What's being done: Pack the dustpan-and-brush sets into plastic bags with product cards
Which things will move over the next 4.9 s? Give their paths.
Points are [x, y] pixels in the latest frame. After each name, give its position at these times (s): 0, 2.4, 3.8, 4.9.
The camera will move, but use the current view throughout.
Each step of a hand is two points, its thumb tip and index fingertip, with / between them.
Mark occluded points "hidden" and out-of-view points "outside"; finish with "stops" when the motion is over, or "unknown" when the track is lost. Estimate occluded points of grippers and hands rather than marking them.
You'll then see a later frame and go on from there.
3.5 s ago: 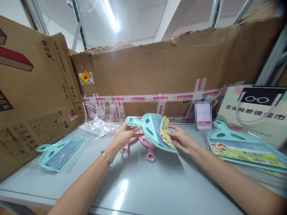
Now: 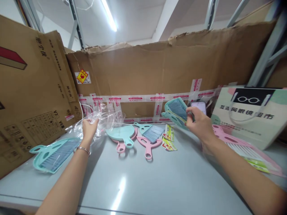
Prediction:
teal dustpan: [178, 115] [123, 129] [119, 130] [119, 130]
teal hand brush: [178, 109] [150, 134] stops
yellow-green product card with white back: [182, 120] [166, 152] stops
clear plastic bag: [102, 122] [94, 127] stops
pink dustpan: [244, 152] [198, 130] [144, 128] [166, 121]
pink brush with white bristles: [240, 149] [195, 125] [141, 125] [163, 120]
yellow-green product card: [253, 164] [202, 139] [158, 136] [175, 148]
clear plastic bag: [244, 160] [202, 142] [141, 129] [108, 117]
left hand: [100, 118]/[91, 118] [136, 124]/[136, 120] [128, 121]/[125, 132] [97, 114]/[92, 115]
right hand: [188, 116]/[186, 112] [218, 126]/[221, 131] [156, 132]/[161, 132] [175, 125]/[178, 124]

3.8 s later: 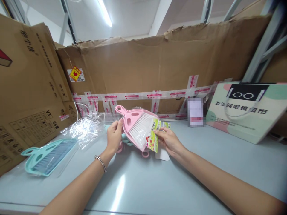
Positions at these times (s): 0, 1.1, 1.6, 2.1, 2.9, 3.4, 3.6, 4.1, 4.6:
pink dustpan: [140, 127] [162, 120] [140, 128] [128, 131] [133, 151] [135, 154] [143, 153] [145, 153] [146, 156]
pink brush with white bristles: [137, 124] [159, 118] [139, 126] [182, 116] [179, 116] [143, 148] [142, 147] [143, 148] [145, 150]
yellow-green product card: [154, 135] [171, 147] stops
clear plastic bag: [137, 128] [103, 116] [112, 121] stops
left hand: [124, 121]/[120, 131] [91, 114]/[87, 115] [133, 128]/[133, 119] [110, 114]/[114, 108] [130, 125]/[131, 118] [138, 126]/[140, 123] [138, 126]/[142, 124] [143, 131]/[144, 125] [145, 134]/[148, 127]
right hand: [153, 130]/[158, 130] [172, 122]/[174, 122] [161, 123]/[161, 118] [183, 111]/[185, 113] [186, 112]/[191, 115] [150, 132]/[147, 132] [149, 132]/[148, 133] [146, 132]/[149, 128] [144, 129]/[143, 130]

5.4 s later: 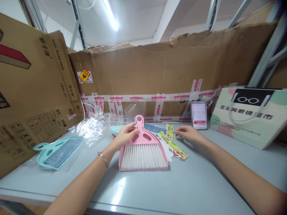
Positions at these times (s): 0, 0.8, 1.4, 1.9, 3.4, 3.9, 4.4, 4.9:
pink dustpan: [143, 149] [144, 144] [144, 137] [143, 131] [189, 113] [185, 114] [174, 122] [177, 119]
pink brush with white bristles: [142, 145] [141, 139] [141, 132] [139, 127] [186, 110] [182, 111] [170, 119] [174, 115]
yellow-green product card: [174, 147] [253, 132] [147, 137] [144, 130] [195, 111] [190, 112] [176, 120] [182, 117]
clear plastic bag: [130, 118] [130, 118] [130, 118] [130, 118] [176, 136] [134, 145] [134, 145] [133, 122]
left hand: [140, 130]/[142, 123] [137, 125]/[138, 128] [140, 126]/[138, 123] [143, 131]/[140, 124] [162, 141]/[164, 141] [121, 125]/[122, 129] [128, 130]/[126, 123] [121, 131]/[127, 135]
right hand: [172, 133]/[175, 135] [209, 117]/[217, 126] [151, 137]/[155, 141] [157, 134]/[164, 131] [187, 115]/[190, 110] [183, 117]/[186, 111] [173, 123]/[176, 117] [177, 120]/[179, 114]

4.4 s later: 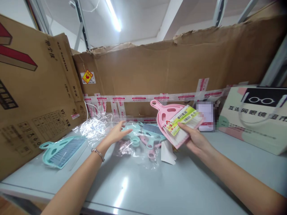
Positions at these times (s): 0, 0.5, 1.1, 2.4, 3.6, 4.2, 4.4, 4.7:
pink dustpan: [178, 123] [182, 120] [167, 133] [161, 136] [152, 138] [154, 132] [153, 128] [153, 130]
pink brush with white bristles: [174, 119] [178, 116] [161, 129] [157, 131] [151, 133] [153, 128] [152, 123] [153, 126]
yellow-green product card: [181, 121] [187, 118] [169, 127] [163, 135] [152, 139] [153, 135] stops
clear plastic bag: [137, 146] [136, 122] [137, 125] [151, 121] [150, 126] [153, 126] [151, 125] [152, 130]
left hand: [130, 130]/[128, 123] [123, 132]/[129, 136] [126, 131]/[127, 133] [143, 130]/[134, 125] [143, 134]/[137, 127] [142, 142]/[144, 132] [140, 134]/[137, 137] [137, 131]/[135, 136]
right hand: [177, 124]/[180, 118] [181, 121]/[184, 115] [168, 132]/[166, 127] [161, 137]/[161, 133] [162, 136]/[159, 133] [164, 134]/[160, 131] [164, 140]/[158, 129] [161, 138]/[158, 132]

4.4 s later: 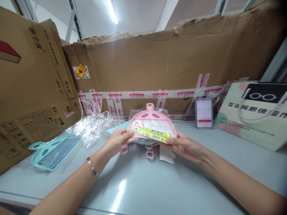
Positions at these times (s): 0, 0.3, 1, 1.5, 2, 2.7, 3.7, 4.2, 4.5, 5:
pink brush with white bristles: [151, 121] [151, 124] [149, 127] [152, 125] [152, 128] [149, 127] [151, 127] [152, 124] stops
yellow-green product card: [150, 134] [151, 133] [159, 153] [166, 155] [159, 142] [146, 137] [148, 132] [149, 134] [149, 138] [142, 138]
clear plastic bag: [149, 124] [150, 129] [149, 131] [150, 132] [151, 136] [148, 134] [150, 134] [149, 132] stops
left hand: [137, 133]/[135, 136] [135, 130]/[132, 135] [135, 131]/[134, 136] [141, 134]/[140, 141] [142, 136]/[141, 142] [135, 132]/[136, 136] [135, 131]/[134, 135] [131, 128]/[131, 132] stops
right hand: [164, 139]/[157, 127] [160, 137]/[156, 131] [159, 136]/[155, 132] [156, 138]/[165, 129] [152, 131]/[155, 124] [168, 143]/[157, 145] [163, 144]/[158, 141] [167, 142]/[161, 144] [169, 148]/[163, 151] [166, 147]/[159, 147]

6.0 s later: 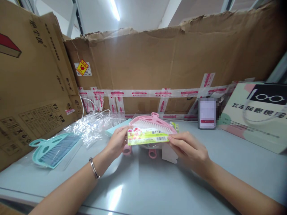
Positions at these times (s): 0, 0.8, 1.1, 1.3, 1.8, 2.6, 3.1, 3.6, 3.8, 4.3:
yellow-green product card: [148, 137] [147, 133] [146, 137] [147, 136] [152, 138] [158, 132] [155, 131] [153, 129] [151, 131] [155, 131]
left hand: [135, 128]/[136, 131] [137, 131]/[137, 136] [135, 138]/[132, 124] [135, 137]/[135, 124] [140, 138]/[144, 139] [143, 132]/[146, 132] [146, 132]/[145, 131] [142, 136]/[145, 138] [139, 137]/[146, 141] [139, 134]/[141, 136]
right hand: [172, 142]/[167, 143] [165, 142]/[159, 144] [165, 143]/[160, 144] [165, 142]/[160, 142] [164, 141]/[161, 138] [171, 138]/[160, 129] [164, 144]/[158, 131] [161, 147]/[154, 140] [161, 146]/[161, 146] [174, 137]/[182, 145]

